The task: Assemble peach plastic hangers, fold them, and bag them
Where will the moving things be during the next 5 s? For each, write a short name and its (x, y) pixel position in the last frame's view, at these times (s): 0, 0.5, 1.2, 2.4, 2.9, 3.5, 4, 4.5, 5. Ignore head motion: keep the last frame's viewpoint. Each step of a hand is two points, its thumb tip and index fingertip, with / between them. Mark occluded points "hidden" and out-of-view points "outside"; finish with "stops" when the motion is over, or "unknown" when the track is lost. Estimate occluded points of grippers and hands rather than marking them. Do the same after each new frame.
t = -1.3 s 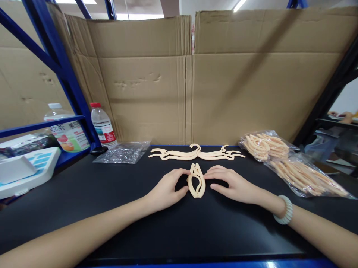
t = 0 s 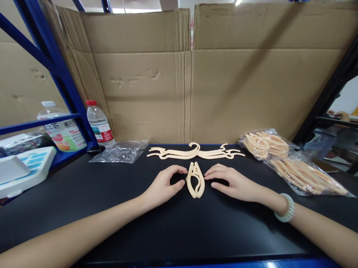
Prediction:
peach folding plastic hanger: (196, 154) (196, 154) (196, 154) (201, 144) (203, 143) (195, 150) stops
left hand: (184, 181)/(189, 173) (184, 182)/(190, 174) (185, 182)/(190, 175) (178, 174)/(179, 162) (170, 165)/(165, 155) (175, 168)/(173, 154) (176, 164)/(175, 162) (177, 164)/(176, 163) (175, 162)/(172, 157)
right hand: (212, 185)/(203, 181) (218, 173)/(211, 171) (224, 163)/(218, 158) (224, 158)/(220, 154) (225, 157)/(222, 156) (222, 161)/(217, 159) (227, 156)/(222, 155) (230, 153)/(224, 151) (226, 154)/(223, 148)

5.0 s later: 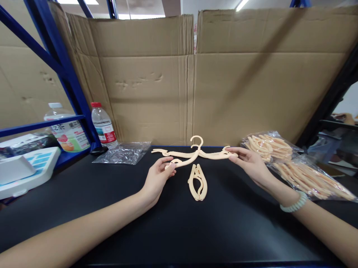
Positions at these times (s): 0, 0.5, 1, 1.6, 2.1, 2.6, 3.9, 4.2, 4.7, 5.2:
peach folding plastic hanger: (197, 183) (197, 183) (197, 183) (197, 183) (197, 183) (196, 180) (189, 175) stops
peach folding plastic hanger: (199, 152) (201, 188) (199, 184) (202, 176) (201, 183) (213, 176) (205, 175) stops
left hand: (178, 163)/(174, 159) (186, 166)/(185, 168) (188, 172)/(185, 168) (193, 183)/(196, 167) (196, 190)/(200, 170) (192, 200)/(203, 192) (190, 196)/(199, 183) (190, 195)/(198, 182) (172, 182)/(181, 175) (176, 181)/(182, 176)
right hand: (229, 156)/(226, 151) (221, 166)/(223, 167) (217, 187)/(203, 175) (219, 189)/(204, 167) (218, 189)/(203, 176) (217, 170)/(211, 170) (212, 188)/(204, 179) (211, 188)/(204, 179) (214, 187)/(207, 177) (213, 185)/(207, 177)

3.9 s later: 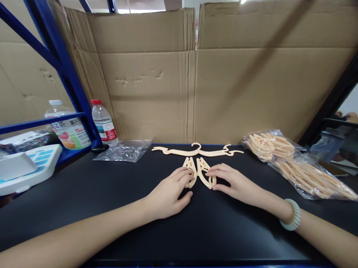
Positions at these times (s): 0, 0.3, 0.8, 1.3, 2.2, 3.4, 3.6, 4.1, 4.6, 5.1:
peach folding plastic hanger: (197, 152) (197, 152) (197, 152) (197, 152) (197, 152) (197, 152) (197, 152) (197, 152) (201, 150) (206, 139)
left hand: (191, 193)/(199, 181) (190, 193)/(199, 180) (173, 180)/(182, 173) (176, 179)/(183, 174) (173, 175)/(180, 169) (175, 174)/(179, 168) (175, 173)/(180, 169) (176, 174)/(180, 168) (175, 173)/(180, 168) (170, 164)/(168, 155)
right hand: (212, 187)/(205, 177) (212, 186)/(205, 177) (214, 185)/(207, 175) (213, 183)/(207, 176) (217, 179)/(210, 175) (221, 172)/(215, 170) (224, 165)/(218, 160) (226, 161)/(222, 153) (228, 156)/(228, 159) (230, 154)/(232, 156)

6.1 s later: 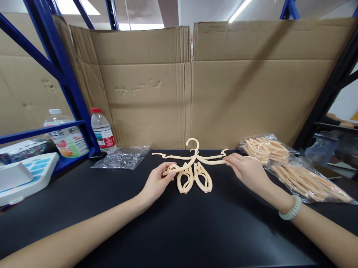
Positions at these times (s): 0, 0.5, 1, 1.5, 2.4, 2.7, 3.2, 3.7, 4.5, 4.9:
peach folding plastic hanger: (196, 156) (196, 156) (193, 155) (194, 155) (197, 192) (199, 189) (199, 184) (198, 194) (217, 179) (214, 178)
left hand: (178, 171)/(178, 166) (179, 171)/(178, 167) (179, 171)/(179, 167) (179, 172)/(179, 167) (189, 177)/(189, 175) (189, 179)/(189, 172) (189, 178)/(189, 172) (190, 181)/(191, 173) (195, 212)/(203, 187) (195, 211)/(202, 186)
right hand: (229, 161)/(224, 160) (232, 161)/(225, 160) (229, 160)/(222, 155) (224, 163)/(222, 157) (212, 186)/(202, 180) (213, 191)/(199, 175) (214, 196)/(198, 173) (215, 201)/(197, 182) (219, 190)/(211, 171) (216, 194)/(208, 171)

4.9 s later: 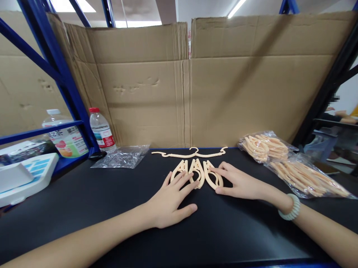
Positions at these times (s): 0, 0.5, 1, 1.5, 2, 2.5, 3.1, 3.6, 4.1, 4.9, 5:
peach folding plastic hanger: (195, 154) (195, 154) (195, 154) (195, 154) (195, 154) (195, 154) (194, 154) (201, 136) (192, 150) (193, 147) (192, 146)
left hand: (195, 208)/(202, 183) (192, 197)/(197, 175) (163, 179)/(172, 174) (166, 178)/(171, 174) (165, 176)/(171, 170) (165, 174)/(173, 168) (165, 172)/(173, 170) (167, 170)/(168, 162) (173, 169)/(167, 154) (176, 168)/(176, 163) (176, 169)/(176, 163)
right hand: (216, 191)/(208, 169) (215, 183)/(209, 166) (222, 171)/(217, 168) (221, 172)/(217, 168) (222, 171)/(218, 168) (220, 161)/(217, 158) (217, 156)/(215, 158) (230, 152)/(228, 151) (226, 162)/(217, 159) (229, 157)/(222, 151) (228, 158)/(222, 147)

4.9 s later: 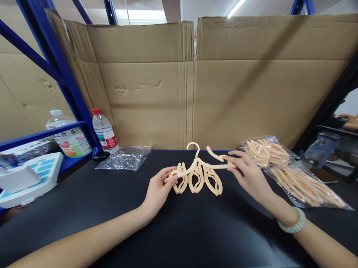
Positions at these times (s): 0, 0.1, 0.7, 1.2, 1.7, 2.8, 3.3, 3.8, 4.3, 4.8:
peach folding plastic hanger: (180, 180) (180, 180) (180, 180) (180, 180) (180, 180) (180, 175) (180, 176) (179, 161) stops
peach folding plastic hanger: (196, 179) (196, 179) (196, 179) (196, 179) (196, 179) (196, 178) (196, 177) (192, 160) stops
peach folding plastic hanger: (213, 180) (213, 180) (213, 180) (213, 180) (213, 180) (213, 180) (212, 180) (205, 162) (204, 159) (204, 160)
peach folding plastic hanger: (197, 161) (196, 160) (201, 198) (197, 194) (196, 193) (230, 179) (229, 177) (219, 162) (217, 159) (217, 159)
left hand: (179, 176)/(178, 169) (179, 176)/(178, 169) (188, 182)/(186, 180) (191, 189)/(192, 178) (190, 189)/(193, 181) (188, 203)/(196, 187) (197, 219)/(202, 188) (199, 188)/(197, 165) (182, 171)/(185, 157) (142, 160)/(142, 153)
right hand: (231, 166)/(224, 159) (229, 167)/(224, 155) (219, 176)/(222, 173) (210, 202)/(198, 190) (211, 213)/(197, 190) (229, 183)/(227, 177) (217, 205)/(211, 176) (200, 180)/(199, 162) (201, 173)/(200, 159) (207, 175)/(202, 167)

